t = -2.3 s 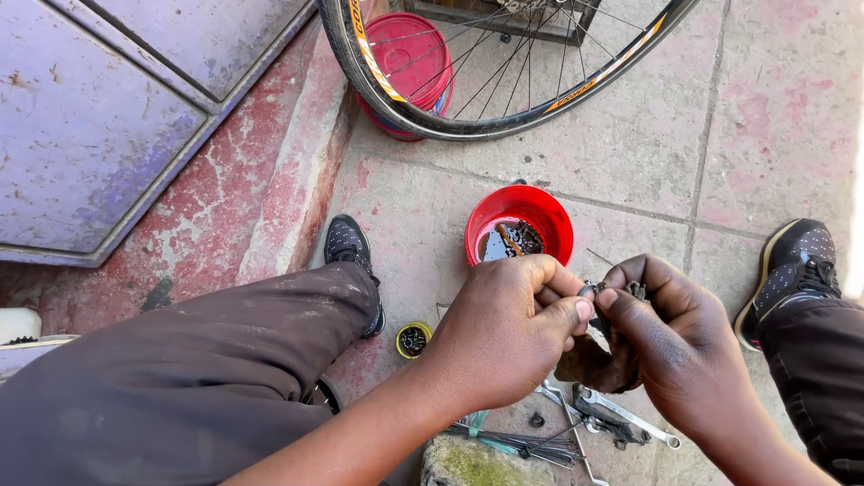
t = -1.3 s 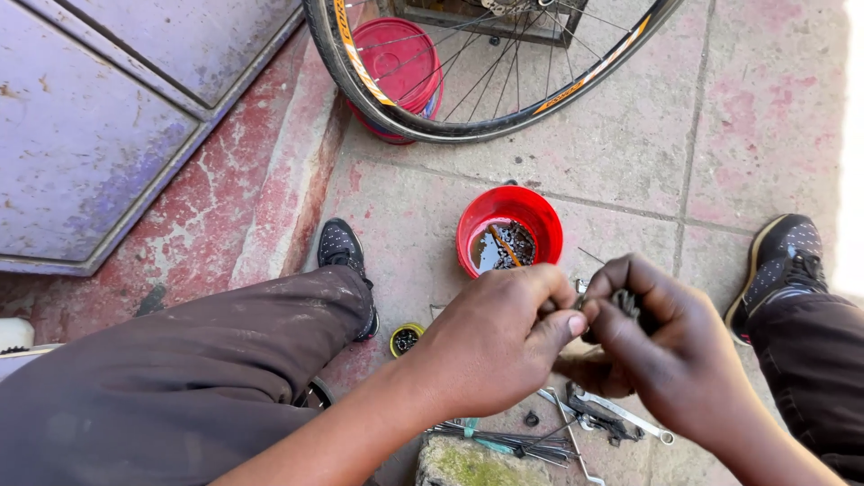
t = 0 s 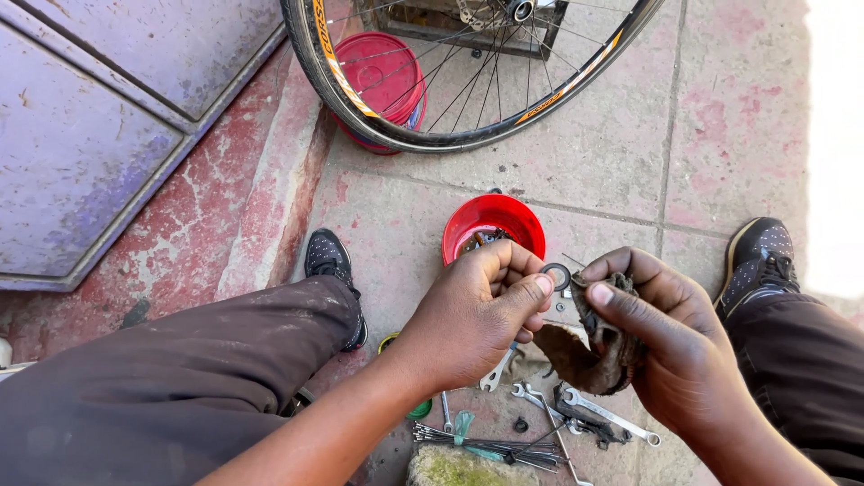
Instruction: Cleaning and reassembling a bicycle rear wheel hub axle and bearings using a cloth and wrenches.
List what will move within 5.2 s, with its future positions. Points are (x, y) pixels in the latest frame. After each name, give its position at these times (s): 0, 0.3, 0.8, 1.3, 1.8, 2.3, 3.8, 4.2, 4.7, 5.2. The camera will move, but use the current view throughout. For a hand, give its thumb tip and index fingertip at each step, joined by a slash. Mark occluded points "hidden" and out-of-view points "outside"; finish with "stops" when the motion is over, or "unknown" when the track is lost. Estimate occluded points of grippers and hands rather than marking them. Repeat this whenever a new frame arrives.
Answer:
dirty brown rag: (598, 348) (596, 349) (588, 347) (595, 351) (591, 364) (604, 300) (580, 363) (602, 324) (615, 333) (614, 316)
small metal ring washer: (555, 277) (555, 275) (560, 286) (552, 285) hidden hidden (550, 255) (550, 268) hidden hidden
left hand: (544, 287)/(546, 291) (549, 288)/(543, 294) (544, 296)/(549, 291) (573, 309)/(572, 280) (571, 283)/(583, 258) (545, 284)/(558, 269) (559, 279)/(575, 248) (554, 292)/(566, 259) (492, 322)/(504, 322) (467, 356)/(477, 354)
right hand: (603, 293)/(587, 284) (593, 297)/(587, 291) (574, 305)/(574, 299) (577, 314)/(560, 318) (664, 259)/(635, 237) (600, 263)/(598, 276) (645, 241)/(590, 248) (605, 264)/(584, 263) (627, 236)/(617, 243) (624, 247)/(614, 262)

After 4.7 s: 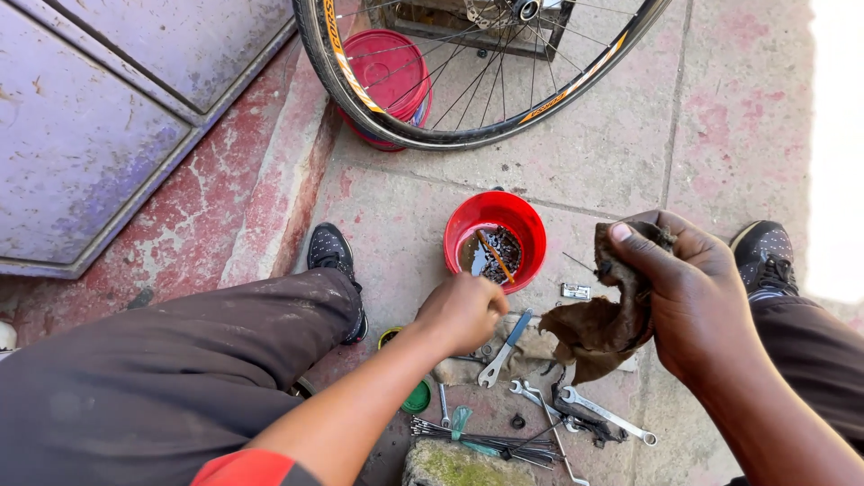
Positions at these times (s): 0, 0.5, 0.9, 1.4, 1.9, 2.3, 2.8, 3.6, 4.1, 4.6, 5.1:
dirty brown rag: (610, 317) (593, 289) (593, 256) (557, 218) (539, 343) (562, 329) stops
dark hub axle with cone nut: (467, 359) hidden hidden hidden hidden (482, 335) (479, 336) (462, 347) (477, 344) (474, 309) (469, 220)
blue-handled cone wrench: (505, 348) (505, 348) (505, 348) (505, 348) (505, 348) (497, 364) (498, 375) hidden hidden hidden (526, 256)
silver combination wrench: (607, 414) (607, 414) (607, 414) (607, 414) (607, 414) (607, 414) (607, 414) (570, 411) (603, 417) (589, 384) (560, 310)
left hand: (490, 316)/(502, 317) (463, 352)/(473, 351) (467, 363)/(472, 359) (468, 362)/(468, 359) (469, 348)/(464, 341) (482, 348)/(486, 341) (486, 354)/(484, 343) (470, 347)/(476, 359) (486, 351)/(492, 360) (489, 279)/(487, 279) (517, 277)/(511, 242)
right hand: (623, 232)/(613, 238) (621, 241)/(611, 257) (649, 230)/(631, 247) (583, 271)/(585, 285) (551, 357)/(552, 327) (512, 359)/(511, 341) (512, 366)/(507, 347) (579, 422)/(596, 430) (554, 417)/(568, 420) (559, 332)/(558, 342) (532, 313)/(515, 304)

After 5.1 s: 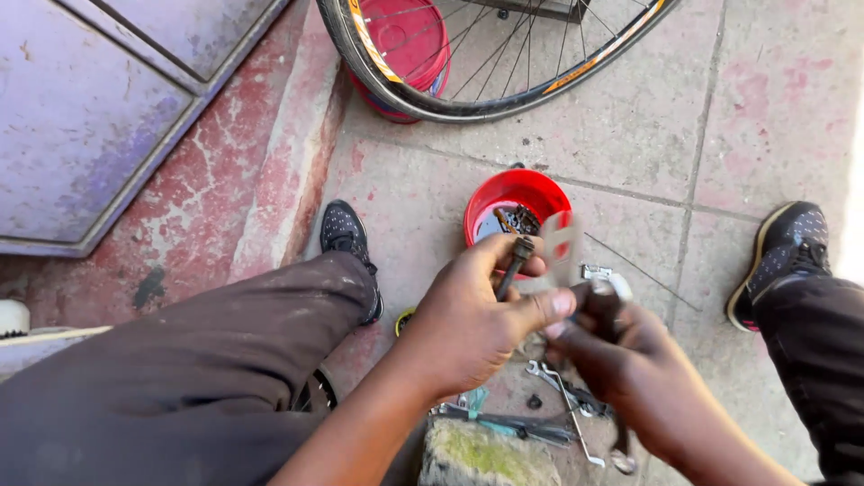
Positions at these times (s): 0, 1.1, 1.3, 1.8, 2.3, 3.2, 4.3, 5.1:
dark hub axle with cone nut: (512, 270) (499, 263) (496, 261) (522, 288) (539, 283) (488, 279) (521, 264) (520, 277)
blue-handled cone wrench: (560, 270) (552, 309) (556, 306) (563, 314) (574, 356) (541, 374) (540, 327) (523, 339)
silver combination wrench: (618, 364) (644, 376) (649, 374) (599, 353) (668, 324) (661, 376) (748, 320) (700, 327)
left hand: (557, 308)/(545, 260) (501, 285)/(503, 253) (499, 282)/(499, 256) (524, 304)/(537, 284) (536, 302)/(549, 279) (511, 277)/(560, 280) (549, 287)/(600, 311) (546, 292)/(595, 311)
right hand: (567, 337)/(547, 324) (575, 374)/(574, 328) (586, 381)/(575, 325) (557, 351)/(551, 272) (558, 348)/(556, 263) (527, 365)/(545, 273) (594, 341)/(570, 316) (573, 343)/(594, 357)

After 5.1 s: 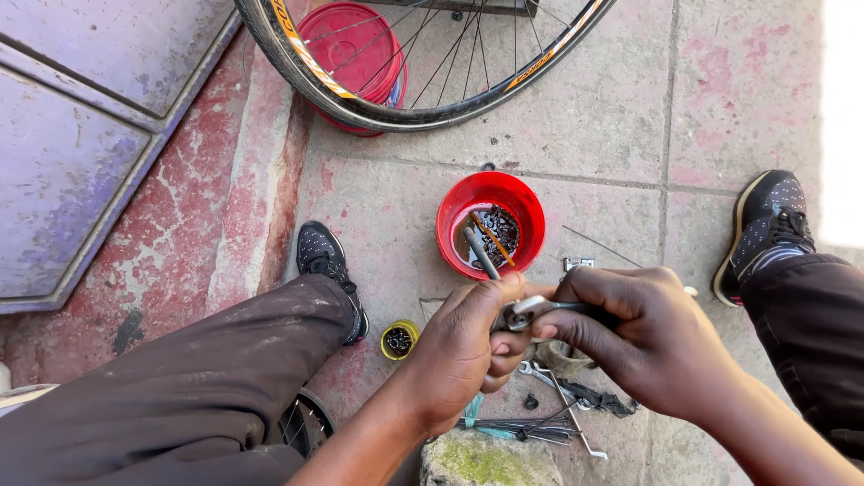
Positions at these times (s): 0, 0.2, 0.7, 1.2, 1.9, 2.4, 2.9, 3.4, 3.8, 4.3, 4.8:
dark hub axle with cone nut: (486, 266) (485, 272) (463, 285) (450, 273) (442, 258) (447, 260) (465, 274) (476, 277) (454, 288) (458, 240) (460, 227)
blue-handled cone wrench: (497, 328) (460, 403) (470, 405) (478, 407) (467, 375) (454, 384) (453, 405) (444, 416) (486, 371) (493, 323) (527, 342)
silver combination wrench: (601, 302) (581, 317) hidden hidden (553, 281) (602, 282) (589, 289) (593, 281) (580, 278) (521, 270) (537, 318)
left hand: (511, 279)/(564, 294) (513, 271)/(567, 286) (521, 298)/(557, 318) (512, 270)/(546, 303) (446, 239)/(530, 269) (477, 260)/(534, 276) (499, 286)/(529, 321) (538, 312)/(576, 272) (569, 359)/(561, 252) (533, 299)/(566, 282) (432, 246)/(547, 225)
right hand: (544, 327)/(567, 340) (540, 330)/(559, 353) (526, 314)/(524, 301) (518, 298)/(517, 291) (532, 307)/(523, 275) (579, 288)/(576, 311) (567, 307)/(583, 303) (561, 300)/(593, 296) (533, 306)/(581, 277) (529, 300)/(544, 295) (509, 366)/(545, 371)

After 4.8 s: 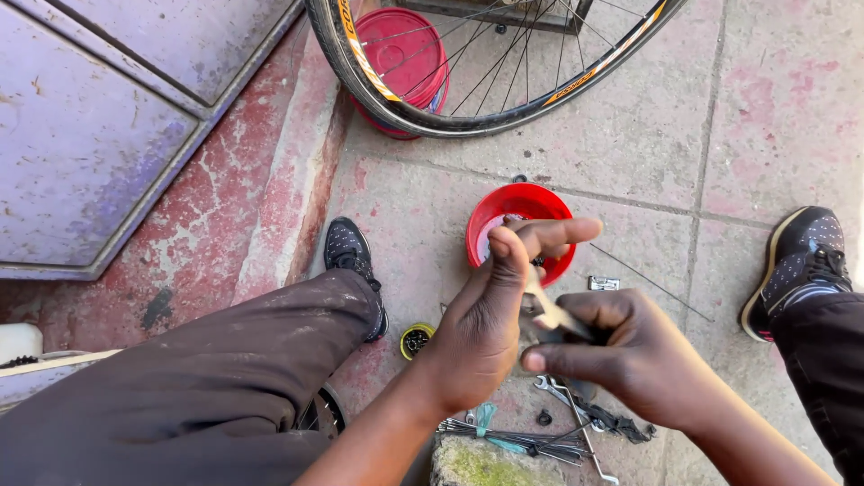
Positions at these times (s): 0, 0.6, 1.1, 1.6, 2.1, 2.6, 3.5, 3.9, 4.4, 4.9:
dark hub axle with cone nut: (510, 224) hidden hidden hidden hidden (532, 288) (529, 319) (525, 312) (518, 303) (512, 295)
blue-handled cone wrench: (556, 344) (747, 302) (790, 377) (826, 438) (700, 258) (644, 381) (666, 428) (647, 441) (594, 400) (526, 416)
silver combination wrench: (567, 321) (792, 260) (774, 243) (754, 224) (731, 203) (612, 305) (612, 350) (618, 378) (586, 345) (543, 368)
left hand: (489, 238)/(591, 230) (514, 266)/(517, 267) (506, 248)/(495, 247) (497, 235)/(475, 231) (500, 203)/(492, 215) (512, 280)/(506, 282) (524, 308)/(530, 298) (525, 335)/(547, 313) (543, 285)/(570, 273) (486, 277)/(533, 295)
right hand: (536, 367)/(573, 374) (719, 300)/(709, 332) (792, 345)/(779, 363) (837, 321)/(812, 344) (680, 241)/(676, 246) (606, 359)/(598, 361) (612, 397)/(600, 413) (590, 417)/(575, 422) (570, 391)/(543, 347) (530, 416)/(512, 399)

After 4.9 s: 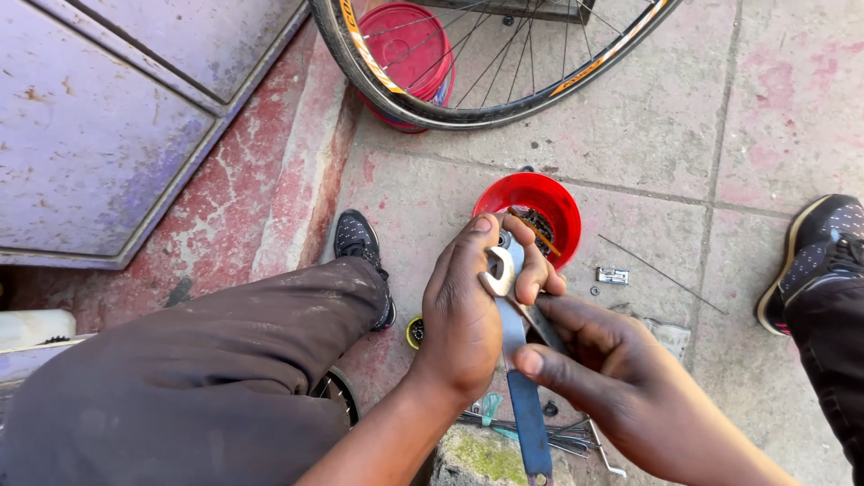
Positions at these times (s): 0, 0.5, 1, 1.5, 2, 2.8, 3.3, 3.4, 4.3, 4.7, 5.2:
dark hub axle with cone nut: (504, 240) (503, 237) (529, 263) (520, 256) (507, 256) (490, 247) (500, 259) (499, 254) (456, 229) (468, 242) (485, 246)
blue-handled cone wrench: (518, 358) (505, 340) (513, 357) (484, 357) (490, 360) (477, 393) (484, 387) (479, 388) (442, 354) (447, 366) (456, 373)
silver combination wrench: (537, 319) (593, 278) (590, 291) (595, 298) (570, 303) (573, 312) (572, 333) (572, 331) (731, 241) (626, 216) (556, 290)
left hand: (479, 224)/(523, 240) (485, 220)/(518, 238) (511, 233)/(570, 244) (529, 256)/(579, 274) (504, 224)/(577, 272) (530, 274)/(601, 269) (506, 227)/(574, 273) (508, 222)/(578, 267) (422, 184)/(491, 227) (437, 193)/(507, 241) (455, 198)/(525, 236)
right hand: (524, 361)/(508, 349) (607, 304)/(578, 302) (596, 307)/(600, 358) (607, 317)/(617, 363) (574, 316)/(576, 365) (582, 314)/(565, 359) (574, 322)/(561, 347) (570, 323)/(542, 297) (717, 250)/(674, 226) (639, 316)/(662, 225) (578, 328)/(544, 273)

